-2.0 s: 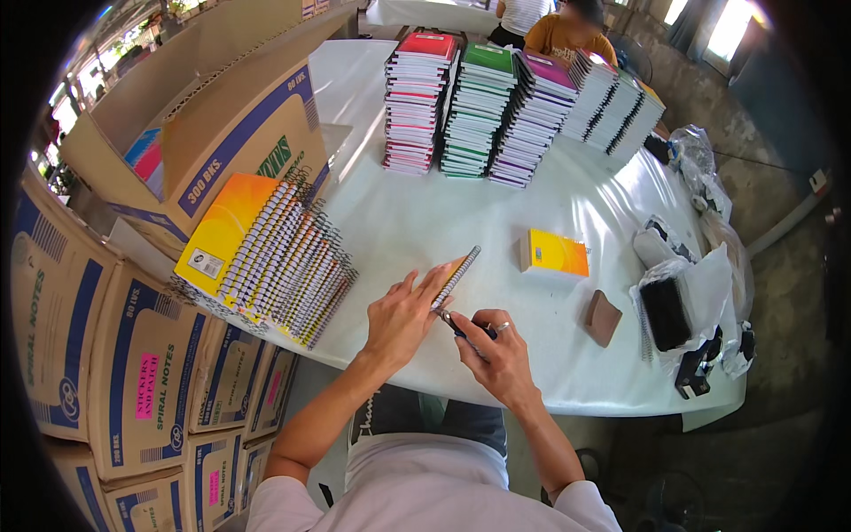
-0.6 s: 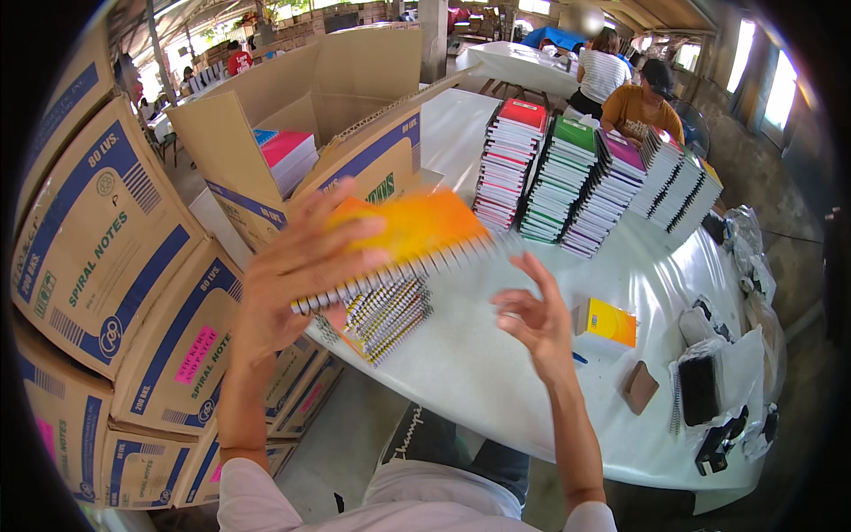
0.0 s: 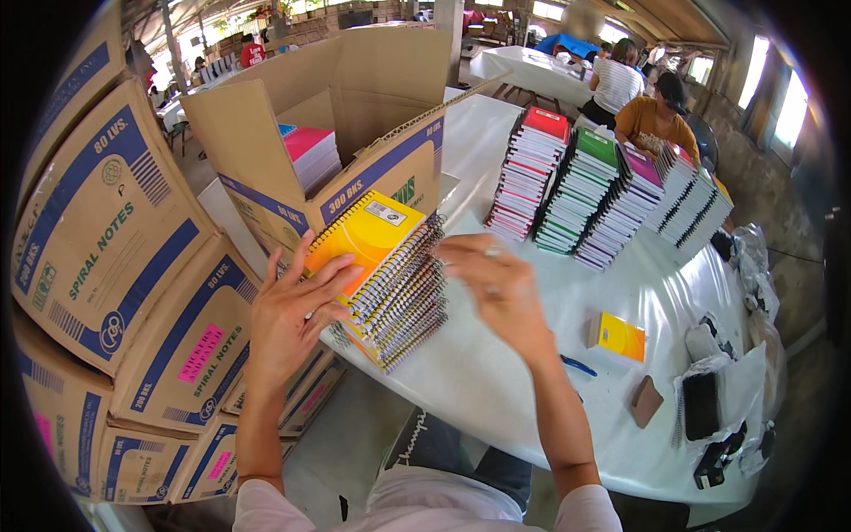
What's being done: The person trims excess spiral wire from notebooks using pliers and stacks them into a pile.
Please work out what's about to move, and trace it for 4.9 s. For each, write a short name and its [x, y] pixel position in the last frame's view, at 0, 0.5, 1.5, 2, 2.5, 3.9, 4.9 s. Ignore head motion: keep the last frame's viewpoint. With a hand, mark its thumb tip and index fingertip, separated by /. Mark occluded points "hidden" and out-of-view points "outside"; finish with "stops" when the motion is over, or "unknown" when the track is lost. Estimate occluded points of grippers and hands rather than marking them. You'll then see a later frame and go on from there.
brown rubber pad: [645, 400] [645, 400] [645, 400] [645, 400] [645, 400] [578, 363] [547, 357]
yellow-orange notebook: [621, 338] [619, 336] [526, 379] stops
black spiral wire coil: hidden hidden [676, 401] [576, 394] [592, 390] [577, 382] [538, 379]
left hand: [348, 310]/[355, 269] [428, 373]/[443, 345] [543, 399]/[554, 369] [544, 398]/[556, 371] [547, 393]/[558, 367] [526, 380]/[543, 327] [513, 376]/[516, 310]
right hand: [456, 277]/[441, 258] [638, 343]/[641, 351] [678, 398]/[684, 396] [573, 397]/[572, 386] [567, 396]/[567, 384] [599, 375]/[571, 364] [556, 365]/[539, 361]

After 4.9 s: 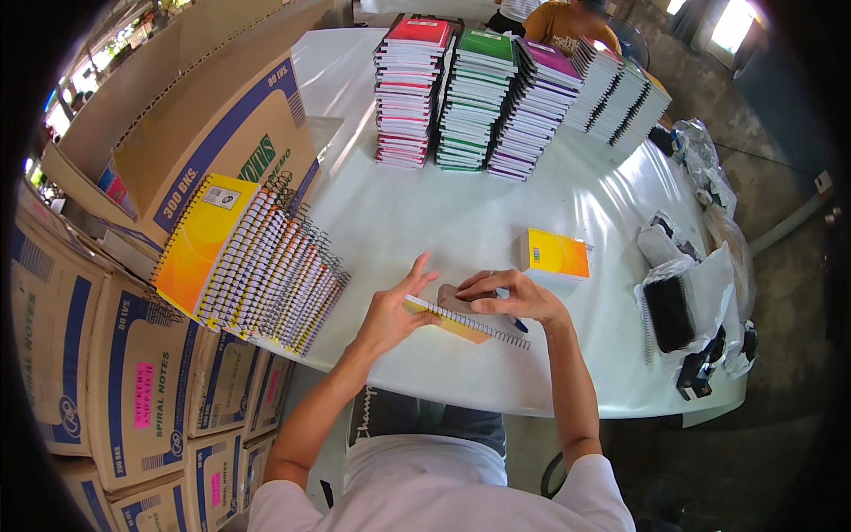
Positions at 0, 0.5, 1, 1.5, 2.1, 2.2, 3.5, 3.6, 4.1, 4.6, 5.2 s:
blue-handled pliers: [516, 321] [516, 321] [516, 321] [454, 338] [501, 308] [503, 307] [531, 321] stops
brown rubber pad: [465, 301] [458, 306] [586, 300] [592, 318] [592, 318] [592, 318] [592, 318] [589, 312] [591, 315] stops
yellow-orange notebook: [449, 321] [451, 321] [442, 318] [423, 285] [296, 254] [259, 236] [197, 240] stops
yellow-orange notebook: [557, 253] [557, 253] [557, 253] [557, 253] [557, 253] [557, 253] [433, 340] [427, 339] [424, 329] stops
black spiral wire coil: [468, 323] [461, 318] [445, 303] [438, 284] [328, 266] [288, 256] hidden hidden hidden hidden hidden
left hand: [441, 324]/[424, 250] [441, 323]/[414, 248] [427, 316]/[434, 286] [430, 313]/[425, 274] [328, 317]/[302, 241] [294, 307]/[260, 225] [477, 355]/[484, 315] [478, 352]/[486, 316] [480, 343]/[488, 305] stops
right hand: [482, 307]/[465, 301] [465, 305]/[452, 296] [565, 318]/[576, 296] [455, 349]/[448, 324] [500, 311]/[496, 295] [505, 311]/[502, 294] [495, 344]/[497, 328] [581, 315]/[582, 304] [588, 306]/[590, 296] [508, 331]/[498, 324] [499, 340]/[494, 327]

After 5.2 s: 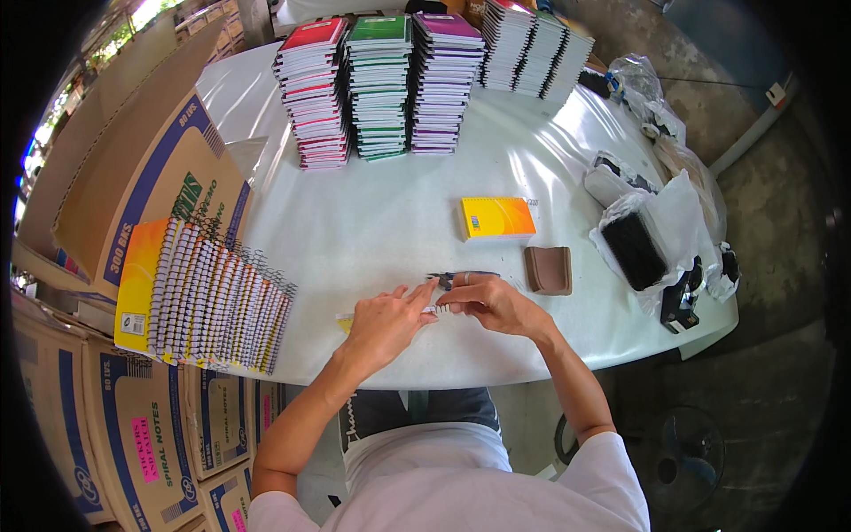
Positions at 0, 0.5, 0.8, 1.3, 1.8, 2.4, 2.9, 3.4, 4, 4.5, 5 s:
blue-handled pliers: [456, 277] [456, 277] [456, 277] [456, 277] [456, 277] [456, 277] [456, 277] [456, 277] [445, 280] [383, 327] [383, 322]
brown rubber pad: [548, 270] [542, 267] [493, 273] [423, 297] [399, 290] [390, 298] [381, 289] [534, 275] stops
yellow-orange notebook: [386, 317] [381, 323] [381, 321] [378, 313] [381, 313] [383, 314] [385, 313] [390, 311] [381, 317] [358, 274] [341, 269]
black spiral wire coil: [455, 307] [457, 315] [458, 332] [441, 308] [424, 314] [411, 311] [398, 309] [391, 296] [385, 300] [368, 269] [358, 265]
left hand: [433, 322]/[433, 279] [435, 345]/[437, 302] [426, 340]/[429, 274] [412, 323]/[393, 249] [381, 317]/[371, 248] [380, 315]/[334, 255] [376, 316]/[328, 255] [372, 316]/[377, 285] [365, 317]/[370, 294] [365, 294]/[351, 262] [354, 292]/[345, 254]
right hand: [452, 315]/[443, 303] [547, 301]/[528, 265] [516, 290]/[499, 281] [456, 297]/[436, 290] [439, 293]/[423, 289] [432, 294]/[414, 290] [409, 297]/[399, 286] [532, 292]/[538, 265] [465, 283]/[460, 261] [398, 345]/[389, 308] [397, 338]/[391, 302]

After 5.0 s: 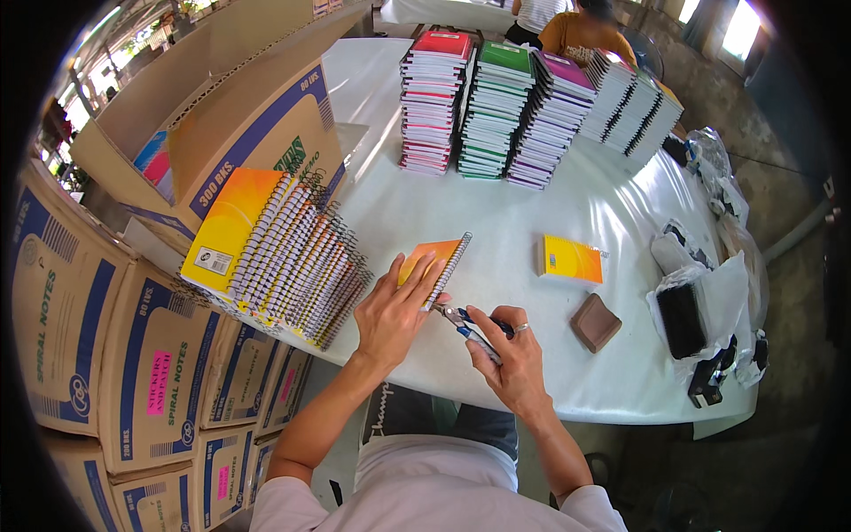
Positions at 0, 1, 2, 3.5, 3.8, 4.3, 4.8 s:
blue-handled pliers: [468, 329] [512, 296] stops
yellow-orange notebook: [431, 270] [316, 271] [234, 217] stops
yellow-orange notebook: [572, 259] [572, 259] [572, 260] [460, 331] stops
black spiral wire coil: [447, 271] [320, 305] hidden hidden hidden hidden hidden
black spiral wire coil: hidden hidden hidden hidden hidden [677, 307] [634, 301]
left hand: [434, 295]/[440, 258] [230, 365]/[235, 249] [213, 337]/[195, 276] [489, 347]/[492, 313] [487, 347]/[490, 313] [487, 346]/[489, 311] [489, 345]/[495, 308]
right hand: [465, 347]/[471, 313] [411, 284]/[411, 222] [594, 265]/[604, 270] [673, 320]/[692, 304] [680, 318]/[692, 315] [673, 305]/[681, 305] [628, 316]/[629, 294]

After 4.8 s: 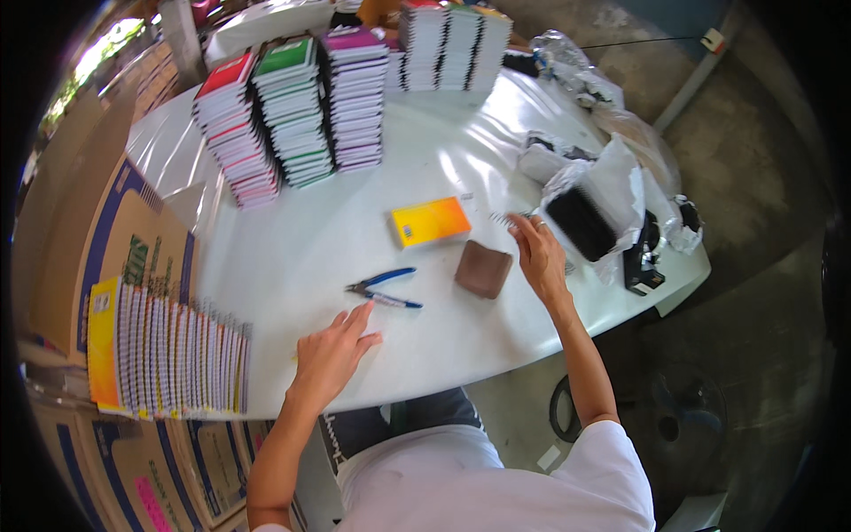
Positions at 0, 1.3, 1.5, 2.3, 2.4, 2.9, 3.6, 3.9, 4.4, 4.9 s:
brown rubber pad: [483, 269] [484, 267] [435, 272] [390, 308] [388, 315] [370, 322] [379, 310] [358, 309] [351, 284] [353, 288]
yellow-orange notebook: [335, 346] [341, 347] [336, 348] [345, 347] [344, 348] [325, 346] [338, 336] [320, 335] [344, 313] [352, 311]
black spiral wire coil: [519, 229] [423, 336] [413, 334] [403, 321] [405, 329] [399, 342] [393, 321] [384, 327] [369, 308] [363, 302]
left hand: [379, 341]/[369, 303] [389, 355]/[396, 317] [385, 357]/[381, 305] [361, 347]/[350, 284] [361, 348]/[347, 283] [351, 352]/[337, 315] [350, 334]/[341, 283] [353, 342]/[336, 281] [343, 316]/[294, 254] [348, 316]/[294, 260]
right hand: [520, 246]/[510, 224] [497, 292]/[485, 264] [464, 295]/[443, 276] [423, 317]/[395, 309] [422, 318]/[394, 310] [414, 328]/[385, 315] [412, 314]/[389, 305] [393, 311]/[373, 303] [392, 285]/[371, 281] [372, 297]/[355, 288]

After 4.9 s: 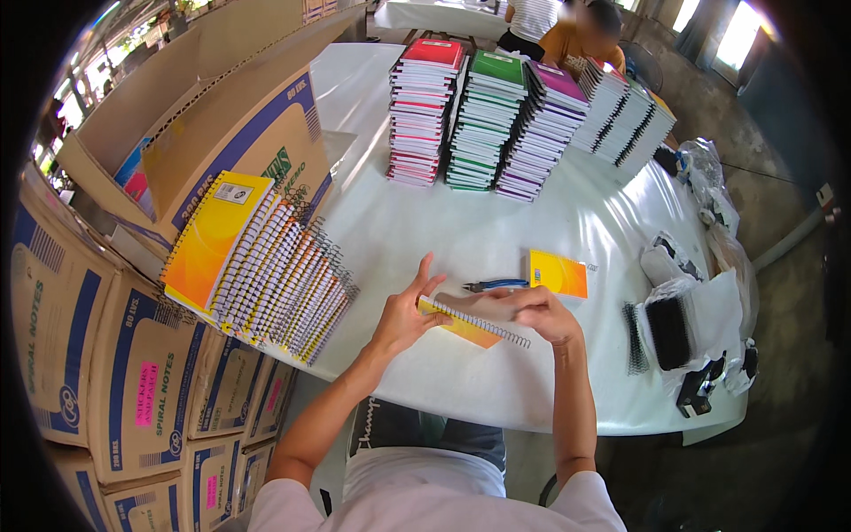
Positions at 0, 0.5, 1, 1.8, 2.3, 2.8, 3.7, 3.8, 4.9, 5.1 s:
blue-handled pliers: [492, 285] [492, 285] [491, 289] [478, 329] [504, 310] stops
brown rubber pad: [481, 306] [551, 306] [589, 338] [589, 338] [589, 338] [589, 338] [589, 338] [589, 338] [589, 338] [582, 322]
yellow-orange notebook: [459, 323] [458, 327] [433, 285] [411, 286] [217, 237] stops
yellow-orange notebook: [558, 273] [558, 273] [558, 273] [558, 273] [547, 272] [569, 273] [458, 335] [456, 335] [446, 339] [447, 339]
black spiral wire coil: [476, 321] [468, 327] [440, 284] [433, 287] hidden hidden hidden hidden hidden hidden
black spiral wire coil: hidden hidden hidden hidden hidden hidden [627, 314] [627, 314] [509, 349] [519, 361]
left hand: [451, 326]/[426, 253] [445, 322]/[449, 287] [428, 315]/[419, 278] [405, 322]/[412, 270] [239, 326]/[212, 235] [314, 408]/[309, 376] [483, 349]/[493, 312] [483, 350]/[493, 312] [487, 362]/[497, 327] [485, 373]/[515, 322]
right hand: [496, 321]/[477, 305] [556, 333]/[556, 309] [488, 308]/[485, 283] [481, 328]/[468, 317] [546, 266]/[551, 249] [593, 275]/[597, 278] [628, 314]/[633, 314] [629, 313]/[633, 312] [535, 360]/[537, 337] [575, 358]/[575, 329]

